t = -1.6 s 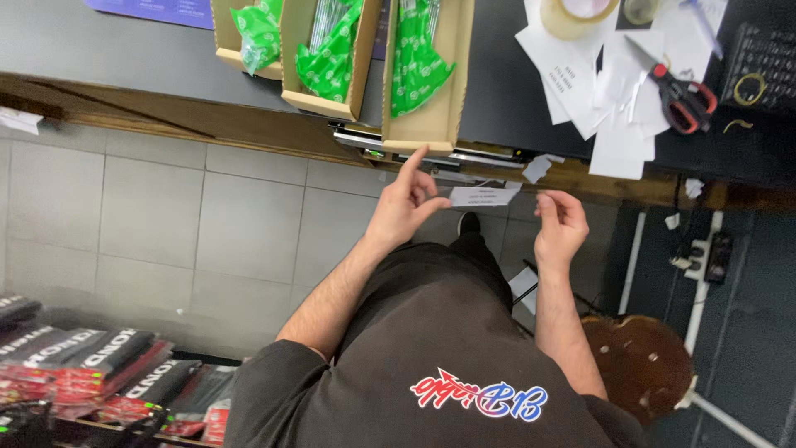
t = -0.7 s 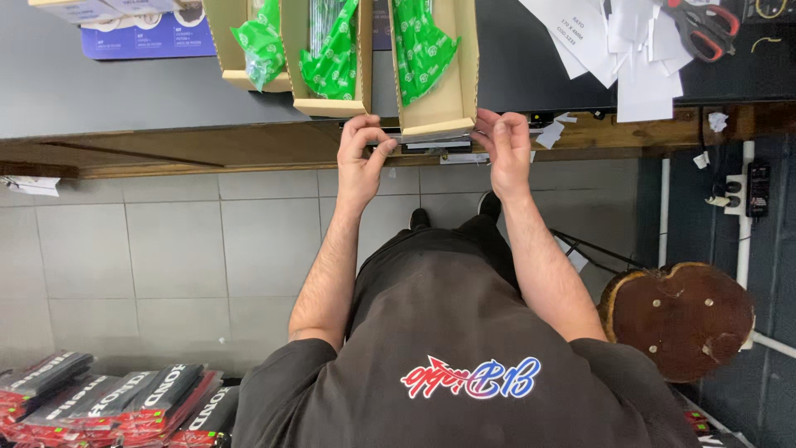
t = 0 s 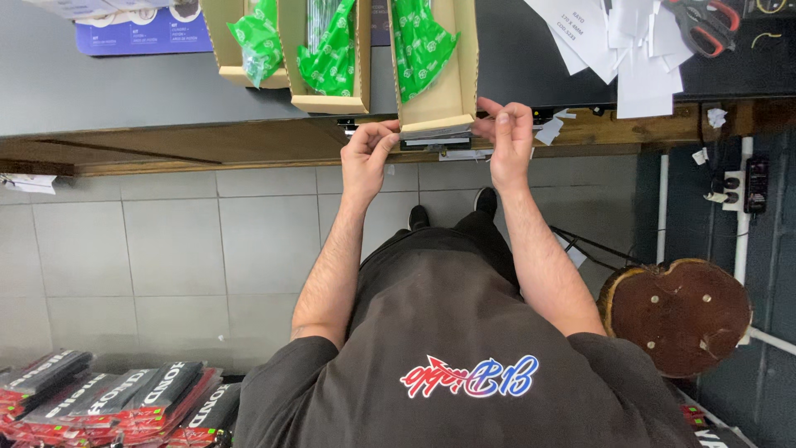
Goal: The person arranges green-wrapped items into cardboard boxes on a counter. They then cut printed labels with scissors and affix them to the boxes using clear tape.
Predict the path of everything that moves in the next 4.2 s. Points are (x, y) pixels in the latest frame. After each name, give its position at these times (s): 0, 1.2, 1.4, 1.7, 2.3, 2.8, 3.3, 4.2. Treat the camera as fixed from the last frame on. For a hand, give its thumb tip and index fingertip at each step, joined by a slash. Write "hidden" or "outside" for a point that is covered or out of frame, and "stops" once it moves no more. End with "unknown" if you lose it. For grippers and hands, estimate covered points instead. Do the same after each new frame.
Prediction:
small white label with clear tape: (437, 133) (444, 134) (445, 132) (443, 132) (440, 130) (471, 93) stops
open cardboard bin box: (434, 59) (437, 51) (438, 49) (435, 50) (433, 35) outside stops
open cardboard bin box: (325, 53) (325, 53) (325, 53) (325, 53) (325, 53) (325, 53) (353, 30) (370, 88)
green-wrapped packet with barcode: (327, 52) (327, 52) (327, 52) (327, 52) (327, 52) (327, 52) (327, 52) (378, 26)
left hand: (396, 135)/(393, 135) (421, 113)/(403, 108) (412, 114)/(398, 104) (403, 116)/(403, 109) (408, 123)/(402, 107) (434, 99)/(410, 72) (415, 133)/(402, 125) outside
right hand: (505, 115)/(502, 114) (498, 102)/(495, 103) (488, 98)/(485, 99) (480, 98)/(496, 73) (476, 110)/(481, 83) (511, 90)/(531, 61) (510, 190)/(501, 191) (502, 185)/(491, 185)

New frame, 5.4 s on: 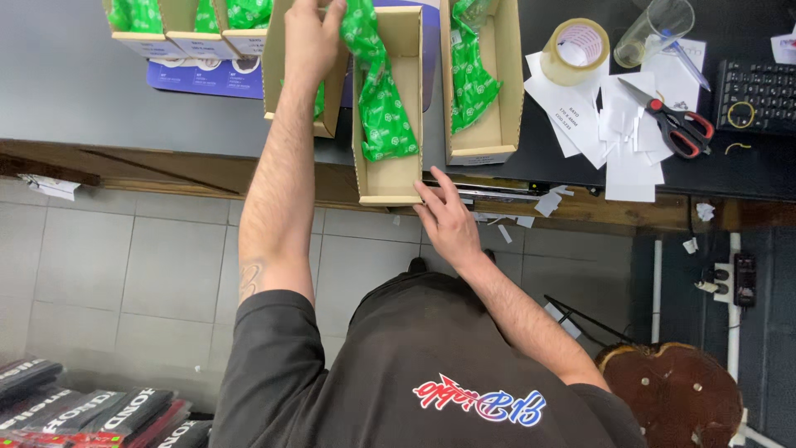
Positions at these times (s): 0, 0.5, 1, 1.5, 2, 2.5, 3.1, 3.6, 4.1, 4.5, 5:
green-wrapped packet with barcode: (379, 87) (379, 91) (382, 92) (398, 101) (383, 122) (381, 126) (389, 127) (386, 130) stops
left hand: outside/(334, 3) (366, 55)/(348, 29) (360, 49)/(350, 16) (384, 88)/(386, 78) (371, 82)/(363, 48) (366, 105)/(368, 107) (390, 82)/(403, 78) (372, 87)/(382, 91) (405, 104)/(379, 98) (396, 104)/(390, 102) (446, 184)/(447, 198)
right hand: (417, 205)/(417, 183) (419, 205)/(413, 193) (421, 204)/(415, 194) (426, 199)/(419, 188) (422, 201)/(416, 189) (422, 202)/(415, 191) (421, 203)/(416, 190) (423, 202)/(417, 191) (424, 203)/(418, 191) (432, 200)/(423, 186) (554, 175)/(565, 165)

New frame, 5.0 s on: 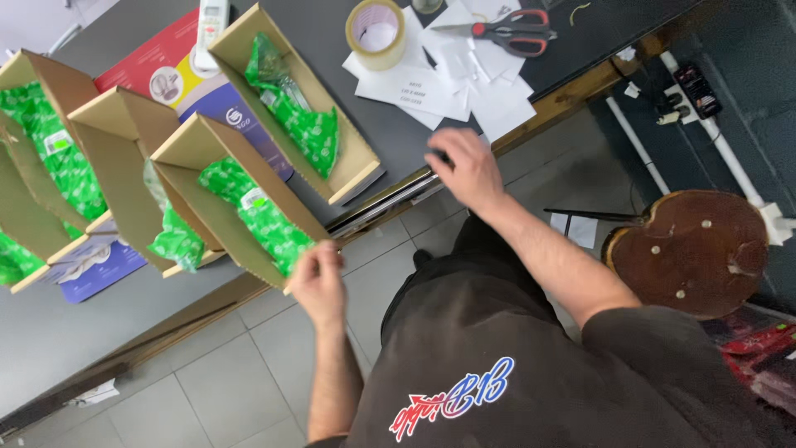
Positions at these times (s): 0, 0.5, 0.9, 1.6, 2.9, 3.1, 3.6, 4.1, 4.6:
open cardboard bin box: (241, 202) (257, 221) stops
white printed label, RAYO 170: (413, 93) (433, 75) (430, 28) outside outside outside hidden hidden hidden
white printed label, RAYO 155 X 4: (424, 118) (424, 118) (424, 118) (404, 103) (462, 186) (426, 221) (341, 268) (322, 277) (317, 284)
left hand: (327, 243)/(338, 253) (473, 162)/(470, 165) (475, 144)/(464, 140) (465, 150)/(435, 128) (463, 221)/(419, 215) (433, 260)/(423, 255) (317, 306)/(309, 307) (288, 305)/(283, 305) (276, 308)/(275, 307)
right hand: (423, 159)/(424, 146) (442, 98)/(445, 102) (498, 12)/(497, 15) outside (458, 166)/(446, 164) (415, 213)/(408, 220) (353, 250)/(342, 232) (344, 260)/(343, 252) (336, 265)/(337, 260)

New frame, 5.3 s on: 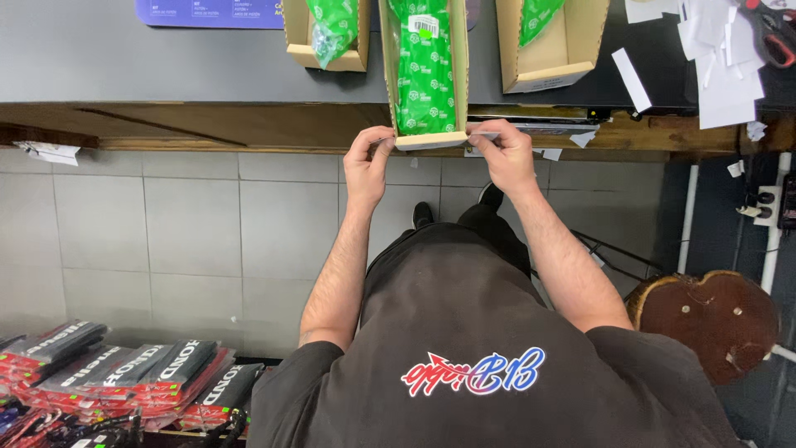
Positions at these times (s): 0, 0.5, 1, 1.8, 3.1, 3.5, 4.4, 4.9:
white printed label, RAYO 155 X 4: (430, 146) (431, 144) (430, 143) (432, 146) (424, 141) (427, 142) (470, 162) (635, 100)
left hand: (392, 138)/(390, 131) (388, 141)/(390, 139) (399, 146)/(395, 142) (403, 148)/(398, 143) (415, 149)/(398, 132) (406, 147)/(405, 138) (495, 177)/(488, 158) (665, 109)/(659, 117)
right hand: (469, 135)/(472, 132) (470, 131)/(491, 122) (462, 139)/(466, 136) (466, 140)/(470, 135) (462, 141)/(469, 132) (455, 144)/(473, 114) (514, 176)/(520, 148) (787, 71)/outside

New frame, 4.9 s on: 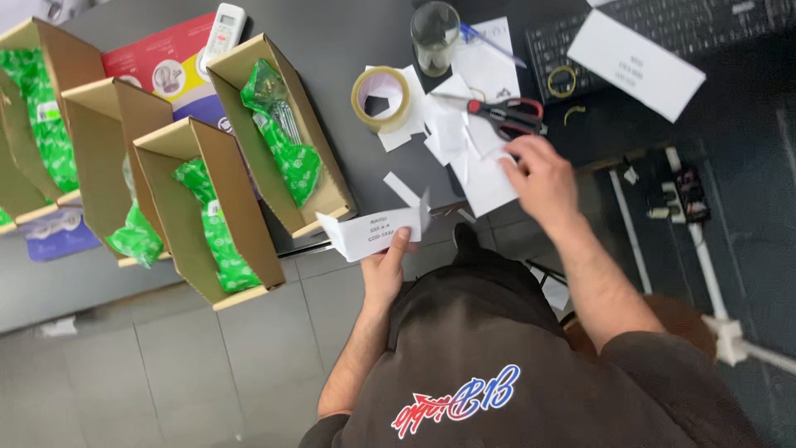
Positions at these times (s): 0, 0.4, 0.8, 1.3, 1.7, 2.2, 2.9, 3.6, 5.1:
white printed label, RAYO 155 X 4: (376, 230) (402, 200) (377, 168) (383, 163) (394, 170) (398, 168) (402, 170) (415, 165) (422, 172)
red and black scissors: (494, 112) (489, 111) (525, 112) (472, 197) (475, 195) (476, 193) (475, 192) (481, 185) (483, 183)
left hand: (403, 230)/(405, 234) (425, 197)/(428, 204) (401, 157)/(407, 155) (416, 152)/(412, 146) (427, 153)/(425, 150) (431, 154)/(427, 150) (435, 155)/(433, 152) (452, 154)/(454, 156) (455, 162)/(459, 169)
right hand: (498, 164)/(499, 152) (512, 129)/(513, 108) (521, 156)/(522, 133) (488, 245)/(477, 220) (488, 233)/(476, 218) (488, 231)/(479, 216) (483, 228)/(486, 220) (486, 218)/(487, 212) (492, 216)/(488, 215)

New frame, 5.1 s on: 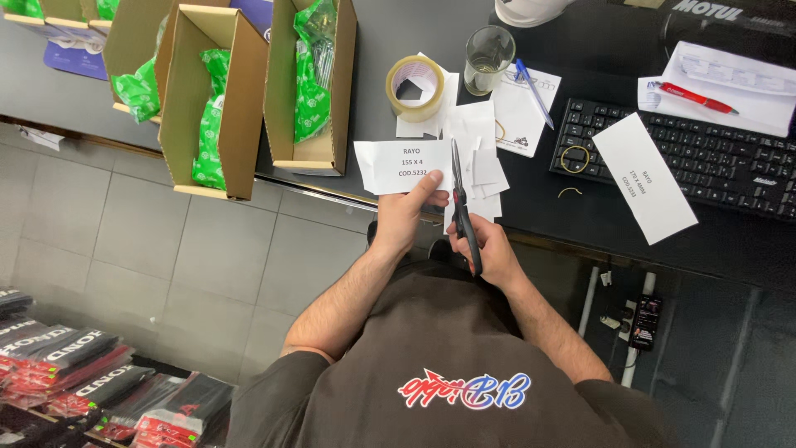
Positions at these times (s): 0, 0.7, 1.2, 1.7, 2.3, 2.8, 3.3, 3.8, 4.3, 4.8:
white printed label, RAYO 155 X 4: (408, 164) (414, 172) (431, 193) (394, 174) (459, 213) (441, 186) (385, 154) (392, 154) stops
red and black scissors: (461, 205) (483, 187) (532, 164) (542, 137) (533, 160) (530, 174) (457, 224) (445, 224) (446, 220) (443, 215)
left hand: (440, 171)/(442, 180) (443, 180)/(442, 186) (447, 209)/(457, 208) (424, 202)/(421, 193) (438, 235)/(437, 231) (461, 214)/(449, 194) (412, 167)/(407, 163) (420, 168)/(414, 164) (420, 171)/(417, 168) (420, 172)/(418, 170)
right hand: (450, 236)/(450, 235) (468, 214)/(466, 219) (479, 200)/(489, 183) (500, 173)/(516, 158) (477, 194)/(491, 182) (475, 187)/(485, 183) (440, 272)/(446, 240) (432, 268)/(438, 244) (432, 259)/(439, 243) (431, 253)/(439, 246)

